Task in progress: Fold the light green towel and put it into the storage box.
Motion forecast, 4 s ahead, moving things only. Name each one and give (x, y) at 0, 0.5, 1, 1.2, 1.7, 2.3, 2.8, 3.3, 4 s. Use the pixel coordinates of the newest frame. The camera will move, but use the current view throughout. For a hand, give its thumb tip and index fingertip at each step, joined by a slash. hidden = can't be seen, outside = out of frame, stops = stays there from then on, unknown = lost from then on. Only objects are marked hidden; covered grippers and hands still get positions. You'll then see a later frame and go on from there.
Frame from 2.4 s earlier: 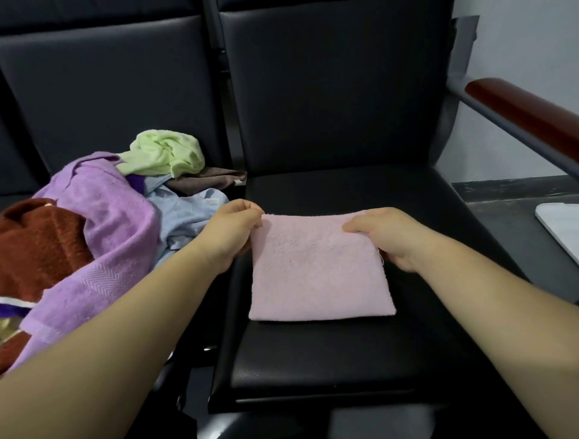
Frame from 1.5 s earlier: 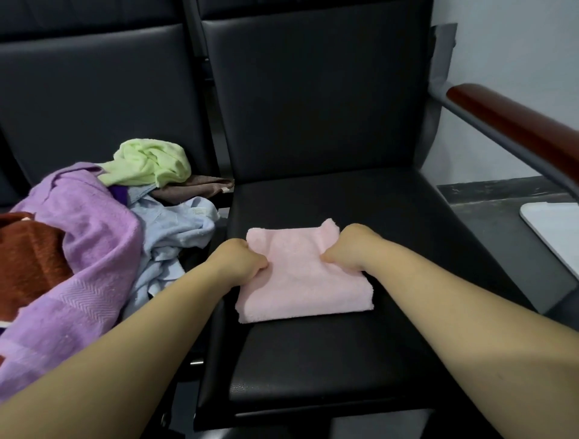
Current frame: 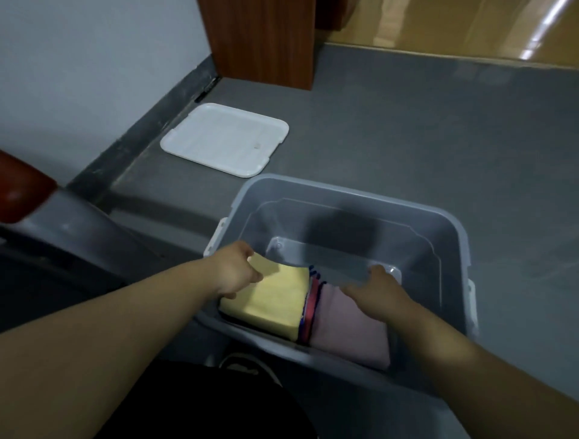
left hand: (264, 275)/(252, 254) outside unknown
right hand: (335, 281)/(357, 272) outside unknown

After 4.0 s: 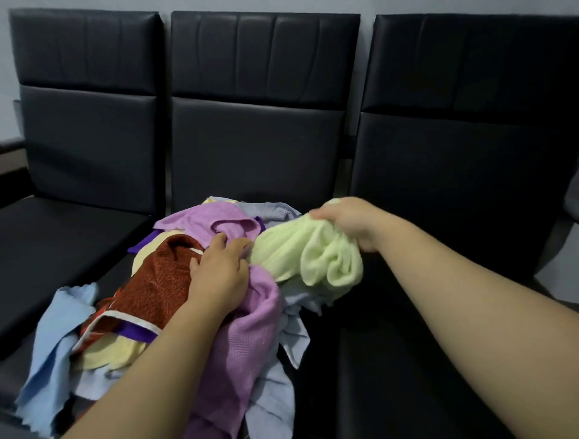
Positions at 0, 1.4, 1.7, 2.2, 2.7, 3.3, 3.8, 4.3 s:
light green towel: (309, 252) (469, 333) (470, 323) (462, 323) (472, 337) (468, 348) (467, 361) (459, 360)
left hand: (238, 260)/(248, 242) (390, 315)/(386, 310) (402, 336)/(413, 320) (423, 362)/(407, 344) (430, 290)/(428, 308) (447, 318)/(439, 322) (469, 337)/(447, 327) (467, 353)/(453, 334)
right hand: (312, 212)/(315, 223) (484, 297)/(496, 288) (478, 388)/(466, 364) (503, 336)/(512, 354) (502, 368)/(525, 368) (499, 399)/(514, 396) (508, 387)/(523, 389) (514, 360)/(521, 371)

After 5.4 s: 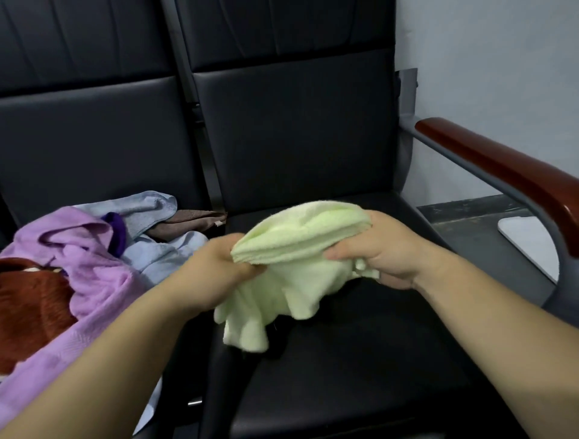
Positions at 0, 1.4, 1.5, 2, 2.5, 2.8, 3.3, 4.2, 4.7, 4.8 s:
light green towel: (291, 260) (303, 262) (296, 259) (300, 197) (304, 244) (307, 268) (315, 327) (314, 322) (313, 328) (312, 328)
left hand: (267, 259)/(265, 252) (257, 243)/(262, 229) (266, 251)/(269, 225) (219, 155)/(224, 148) (260, 274)/(251, 257) (279, 283)/(265, 283) (260, 287)/(246, 299) (228, 260)/(227, 270) stops
right hand: (321, 265)/(304, 238) (340, 293)/(331, 276) (334, 263)/(329, 257) (329, 156)/(331, 156) (345, 279)/(344, 269) (344, 298)/(345, 275) (369, 303)/(370, 297) (378, 237)/(368, 232) (383, 234)/(378, 235) (381, 235)/(380, 235)

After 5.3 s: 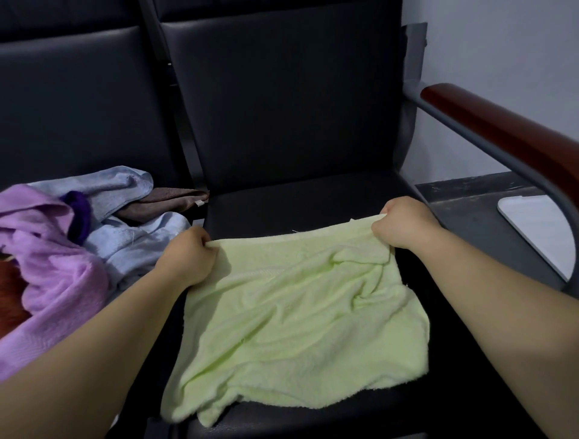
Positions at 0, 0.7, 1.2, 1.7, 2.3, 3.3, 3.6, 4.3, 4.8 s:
light green towel: (297, 317) (251, 108) (283, 255) (290, 274) (300, 270) (297, 251) (292, 238) (297, 287) (295, 295)
left hand: (207, 246)/(209, 251) (81, 55)/(100, 61) (159, 271)/(153, 277) (175, 232)/(184, 234) (237, 246)/(225, 224) (269, 329)/(288, 286) (268, 281)/(268, 281) (233, 249)/(231, 254) (250, 276)/(247, 277)
right hand: (388, 227)/(385, 228) (387, 25)/(370, 21) (392, 235)/(392, 246) (386, 219)/(384, 229) (357, 228)/(355, 220) (322, 316)/(314, 284) (327, 285)/(322, 276) (313, 228)/(318, 229) (320, 273)/(329, 270)

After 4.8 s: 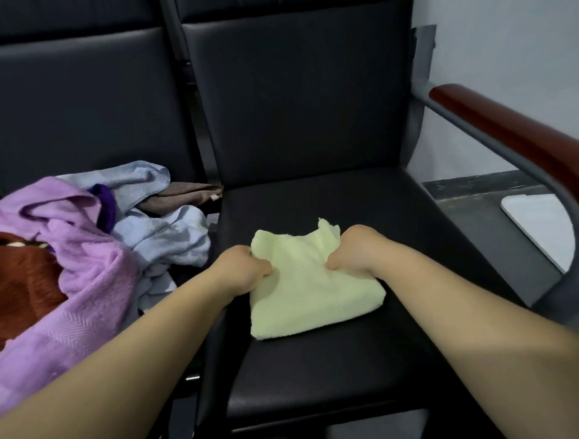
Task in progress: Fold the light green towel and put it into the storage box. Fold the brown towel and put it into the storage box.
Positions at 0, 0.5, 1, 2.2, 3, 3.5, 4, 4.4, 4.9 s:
light green towel: (309, 282) (469, 221) outside hidden hidden hidden hidden hidden hidden
brown towel: (179, 196) (179, 196) (179, 196) (179, 196) (160, 199) (170, 182) (222, 185) (268, 223) (283, 281)
left hand: (267, 264)/(264, 266) (427, 202)/(447, 182) outside (186, 247)/(180, 228) (120, 220)/(113, 194) (126, 220)/(112, 199) (197, 207)/(185, 177) (236, 224)/(234, 227) (222, 260)/(214, 268)
right hand: (332, 263)/(341, 260) (531, 200)/(540, 187) outside (249, 252)/(253, 236) (163, 203)/(165, 206) (177, 149)/(177, 159) (217, 134)/(206, 139) (281, 226)/(277, 199) (345, 245)/(350, 244)

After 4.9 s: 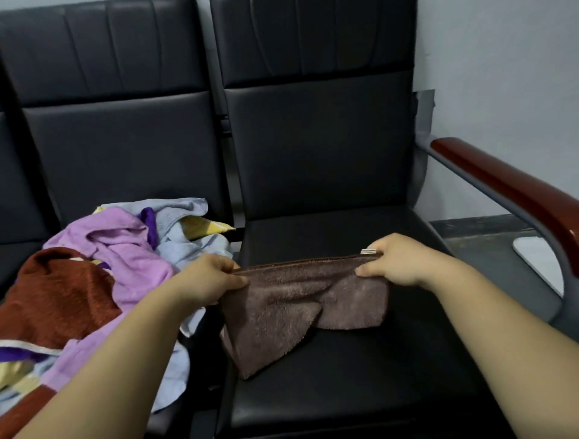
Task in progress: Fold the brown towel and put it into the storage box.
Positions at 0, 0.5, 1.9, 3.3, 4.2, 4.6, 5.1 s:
brown towel: (299, 303) (291, 244) (342, 330) (346, 322) (352, 325) (347, 326) (330, 300)
left hand: (246, 281)/(239, 287) (222, 214)/(227, 208) (285, 278)/(277, 283) (325, 308)/(319, 277) (328, 311)/(319, 278) (346, 321)/(334, 313) (312, 306)/(308, 276)
right hand: (354, 273)/(358, 272) (362, 203)/(357, 196) (420, 318)/(417, 322) (378, 310)/(392, 302) (407, 330)/(434, 327) (386, 329)/(385, 315) (365, 336)/(358, 329)

